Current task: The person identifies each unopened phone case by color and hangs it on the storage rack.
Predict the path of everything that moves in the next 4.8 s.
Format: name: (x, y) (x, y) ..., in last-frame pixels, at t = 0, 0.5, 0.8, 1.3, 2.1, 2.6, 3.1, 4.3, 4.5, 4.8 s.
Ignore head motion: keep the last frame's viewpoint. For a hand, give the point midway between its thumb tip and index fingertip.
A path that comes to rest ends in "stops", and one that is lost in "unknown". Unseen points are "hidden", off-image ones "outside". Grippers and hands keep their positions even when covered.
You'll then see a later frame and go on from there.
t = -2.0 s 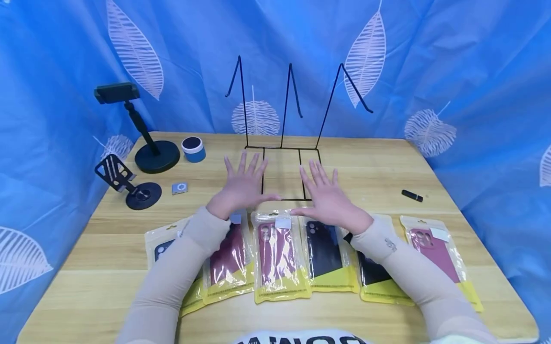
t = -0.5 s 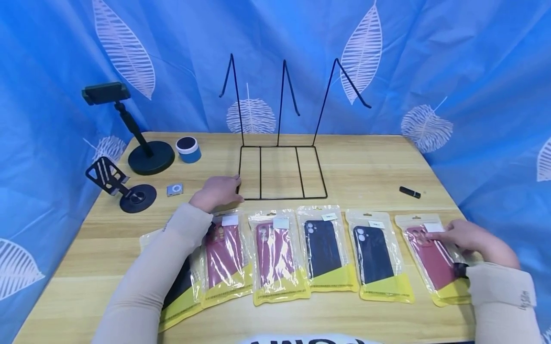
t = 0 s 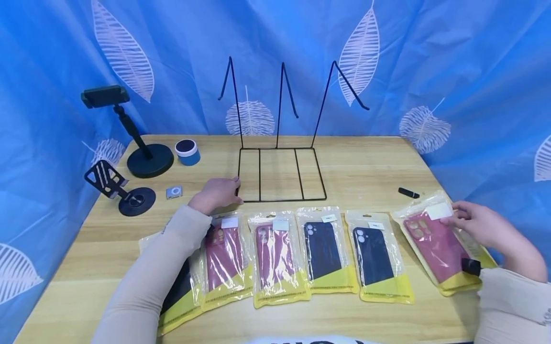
pink phone case in yellow pouch: (440, 245) (387, 170) (364, 148) (352, 143) (333, 110) (327, 102) stops
right hand: (449, 216) (408, 156) (384, 132) (371, 122) (349, 95) (343, 85) (345, 88) (371, 221) stops

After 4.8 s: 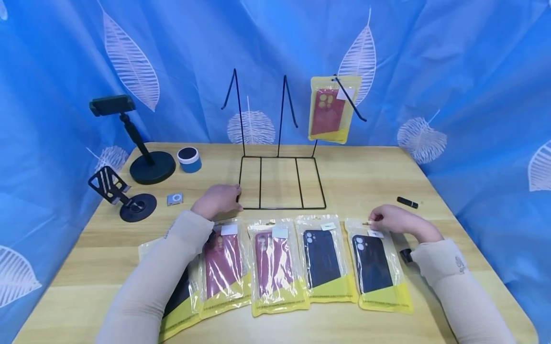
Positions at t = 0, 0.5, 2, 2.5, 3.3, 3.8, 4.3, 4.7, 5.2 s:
black phone case in yellow pouch: (376, 265) (377, 269) (361, 163) (348, 145) (333, 124) (329, 118) (326, 110) stops
right hand: (373, 228) (378, 231) (380, 117) (366, 105) (358, 81) (358, 79) (365, 86) (359, 125) (326, 203)

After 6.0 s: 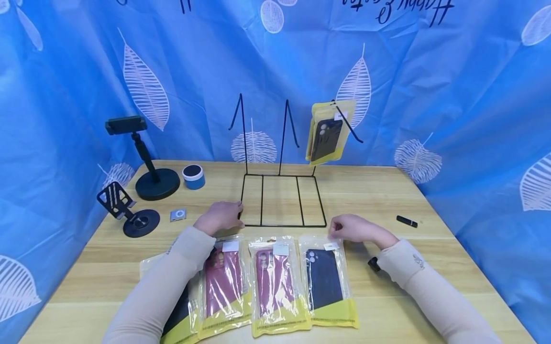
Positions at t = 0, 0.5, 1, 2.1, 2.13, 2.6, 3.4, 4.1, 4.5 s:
black phone case in yellow pouch: (327, 281) (324, 249) (293, 182) (287, 153) (288, 152) (283, 137) (285, 134) stops
right hand: (333, 236) (331, 208) (312, 154) (301, 122) (301, 121) (298, 109) (298, 105) (313, 189) (317, 216)

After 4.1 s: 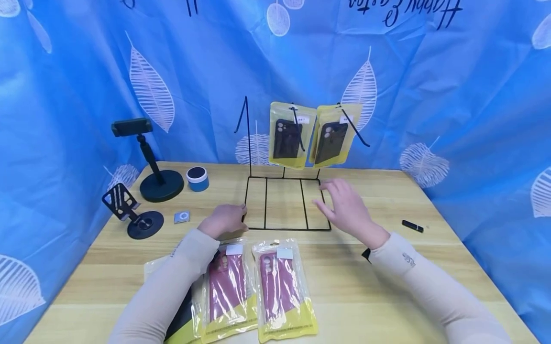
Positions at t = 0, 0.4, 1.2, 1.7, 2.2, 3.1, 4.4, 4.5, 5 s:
pink phone case in yellow pouch: (283, 289) (283, 289) (283, 289) (284, 289) (289, 270) (308, 193) (297, 164) (297, 160) (294, 146)
left hand: (246, 220) (247, 220) (253, 225) (260, 250) (275, 230) (296, 154) (288, 130) (287, 126) (285, 113)
right hand: (318, 192) (322, 219) stops

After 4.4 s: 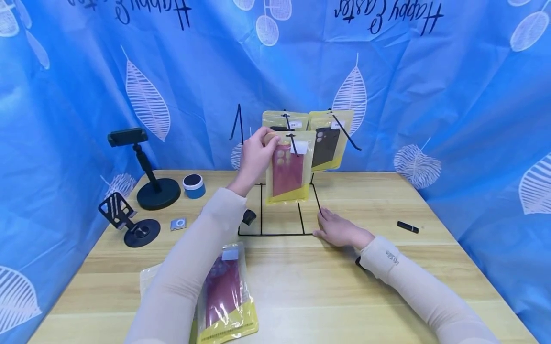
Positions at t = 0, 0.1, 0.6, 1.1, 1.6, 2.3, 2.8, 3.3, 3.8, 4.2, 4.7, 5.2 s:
pink phone case in yellow pouch: (289, 167) (289, 164) (287, 151) (286, 146) stops
pink phone case in yellow pouch: (226, 294) (226, 294) (226, 294) (226, 294) (226, 294) (226, 294) (229, 293) (230, 292) (237, 284) (256, 254) (292, 214) (301, 193)
left hand: (278, 135) (278, 131) (276, 119) (276, 116) (264, 135) (209, 258) (207, 260) (201, 259) (216, 236) (244, 210) (267, 172) (277, 149)

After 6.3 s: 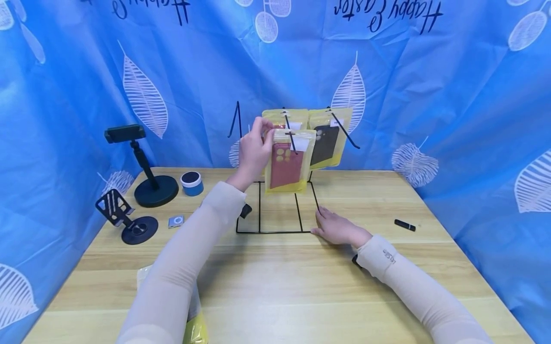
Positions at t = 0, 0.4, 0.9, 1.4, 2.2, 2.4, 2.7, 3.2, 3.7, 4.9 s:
pink phone case in yellow pouch: (288, 161) (288, 154) (285, 151) stops
black phone case in yellow pouch: (194, 317) (194, 317) (194, 317) (194, 317) (194, 317) (194, 317) (194, 317) (194, 317) (170, 302) (227, 249)
left hand: (273, 126) (272, 119) (271, 114) (270, 115) (254, 176) (232, 218) (190, 247) (145, 273) (151, 269) (205, 224)

